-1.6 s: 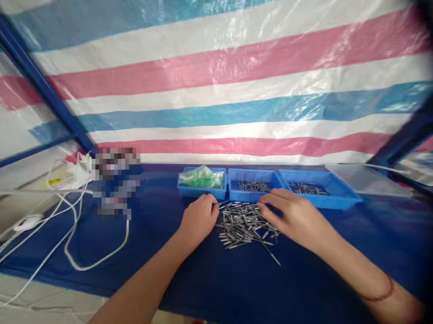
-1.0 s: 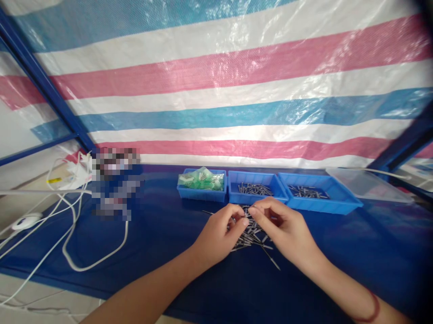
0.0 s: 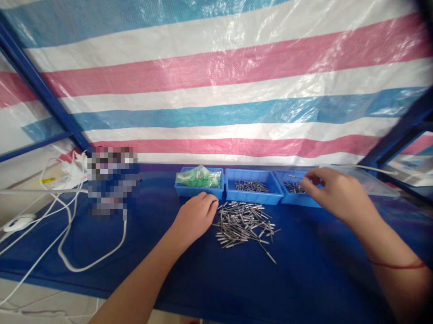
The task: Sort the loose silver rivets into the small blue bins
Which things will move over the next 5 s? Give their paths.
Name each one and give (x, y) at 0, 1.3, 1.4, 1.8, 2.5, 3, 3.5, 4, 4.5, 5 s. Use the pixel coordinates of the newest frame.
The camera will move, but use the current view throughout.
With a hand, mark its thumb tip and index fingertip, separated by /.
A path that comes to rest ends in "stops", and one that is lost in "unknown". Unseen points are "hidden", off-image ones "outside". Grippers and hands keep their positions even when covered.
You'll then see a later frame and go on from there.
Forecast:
silver rivet: hidden (206, 205) (205, 205) (230, 203) (243, 208) (283, 173) hidden hidden hidden hidden
left hand: (217, 203)/(219, 204) (212, 210)/(202, 211) (209, 209)/(203, 213) (223, 204)/(221, 213) (240, 215)/(240, 219) (230, 208)/(232, 206) (238, 223)/(236, 213) (235, 216)/(236, 211) (234, 207)/(239, 205) (240, 213)/(241, 213)
right hand: (301, 182)/(306, 185) (255, 213)/(254, 218) (255, 214)/(253, 219) (245, 214)/(242, 212) (247, 211)/(243, 211) (290, 179)/(288, 181) (251, 216)/(253, 214) (249, 214)/(241, 214) (245, 207)/(244, 212) (248, 209)/(244, 211)

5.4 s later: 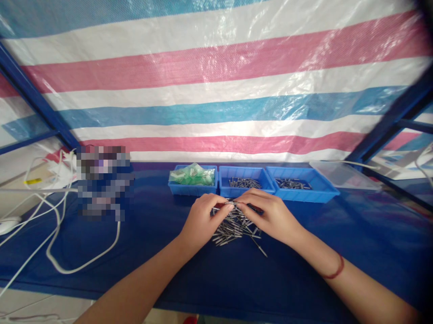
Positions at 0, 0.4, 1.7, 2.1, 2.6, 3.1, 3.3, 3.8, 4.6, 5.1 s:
silver rivet: (234, 203) (299, 161) hidden hidden hidden hidden hidden hidden hidden hidden
silver rivet: hidden hidden (236, 199) (233, 198) (281, 178) hidden hidden hidden hidden hidden
silver rivet: hidden hidden hidden hidden hidden hidden hidden (231, 205) (238, 193) hidden
left hand: (230, 207)/(228, 208) (213, 196)/(213, 200) (230, 206)/(230, 204) (227, 203)/(226, 199) (216, 201)/(213, 199) (217, 202)/(213, 205) (214, 202)/(214, 206) (225, 208)/(226, 214) (225, 205)/(227, 203) (217, 207)/(219, 207)
right hand: (243, 207)/(234, 207) (304, 169)/(304, 174) (243, 201)/(242, 205) (244, 202)/(242, 206) (286, 177)/(288, 180) (254, 197)/(253, 203) (246, 205)/(247, 212) (234, 207)/(236, 211) (252, 197)/(247, 201) (274, 178)/(274, 171)

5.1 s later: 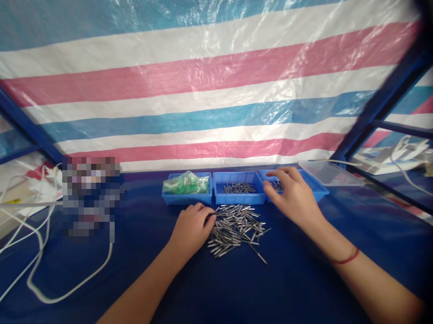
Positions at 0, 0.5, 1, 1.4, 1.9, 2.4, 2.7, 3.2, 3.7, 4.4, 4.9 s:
silver rivet: hidden hidden (227, 212) (230, 211) (231, 214) (248, 186) hidden hidden hidden hidden hidden
silver rivet: hidden hidden hidden hidden hidden hidden hidden (225, 210) (230, 209) (275, 177) hidden
left hand: (214, 216)/(215, 216) (213, 215)/(214, 219) (222, 212)/(223, 215) (227, 219)/(229, 216) (230, 221)/(231, 222) (215, 210)/(218, 208) (212, 218)/(214, 219) (220, 211)/(223, 215) (227, 218)/(228, 220) (210, 205)/(211, 208) (211, 213)/(213, 217)
right hand: (267, 183)/(266, 176) (243, 210)/(237, 205) (233, 218)/(229, 222) (235, 212)/(233, 213) (236, 214)/(234, 214) (258, 190)/(254, 192) (286, 178)/(288, 176) (238, 208)/(237, 212) (237, 209)/(235, 214) (280, 180)/(281, 182) (248, 202)/(245, 201)

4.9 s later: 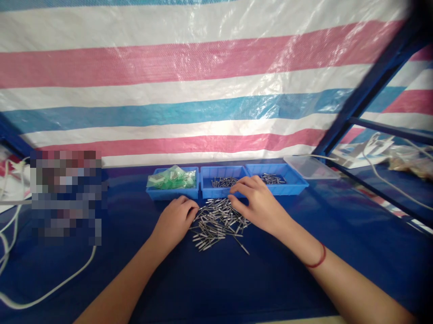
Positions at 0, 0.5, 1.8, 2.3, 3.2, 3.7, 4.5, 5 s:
silver rivet: hidden (212, 206) (235, 183) hidden hidden hidden hidden hidden
silver rivet: hidden hidden hidden (163, 242) (220, 204) (221, 200) hidden hidden
left hand: (196, 207)/(198, 212) (205, 205)/(209, 206) (206, 206)/(207, 196) (157, 244)/(161, 246) (219, 208)/(219, 208) (218, 207)/(218, 208) (210, 212)/(211, 214) (211, 210)/(212, 212)
right hand: (232, 195)/(230, 194) (217, 211)/(218, 218) (239, 184)/(238, 191) (269, 169)/(267, 166) (223, 206)/(224, 208) (226, 202)/(223, 204) (248, 181)/(247, 179) (224, 210)/(220, 207)

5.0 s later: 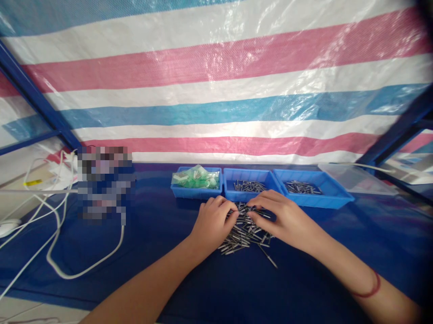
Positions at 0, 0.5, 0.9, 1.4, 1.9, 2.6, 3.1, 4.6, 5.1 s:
left hand: (236, 213)/(236, 215) (238, 206)/(239, 209) (243, 212)/(246, 214) (240, 210)/(240, 200) (241, 221)/(238, 213) (236, 213)/(240, 214) (238, 207)/(240, 210) (236, 219)/(235, 216) (240, 215)/(238, 217)
right hand: (252, 214)/(247, 212) (253, 207)/(250, 211) (252, 207)/(252, 207) (261, 200)/(255, 201) (282, 184)/(280, 181) (248, 219)/(241, 216) (248, 211)/(246, 217) (261, 204)/(257, 210) (247, 215)/(241, 219)

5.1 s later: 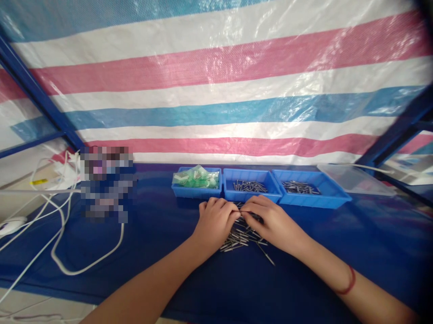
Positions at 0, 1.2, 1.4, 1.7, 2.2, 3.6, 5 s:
silver rivet: (240, 212) (270, 180) hidden hidden hidden hidden hidden
left hand: (239, 214)/(237, 216) (242, 211)/(242, 203) (239, 215)/(241, 213) (237, 218)/(239, 219) (235, 215)/(237, 219) (245, 213)/(248, 214) (231, 212)/(233, 214)
right hand: (245, 214)/(240, 218) (277, 184)/(277, 188) (299, 177)/(302, 180) (275, 187)/(274, 187) (248, 219)/(248, 219) (250, 206)/(248, 212) (260, 211)/(267, 220)

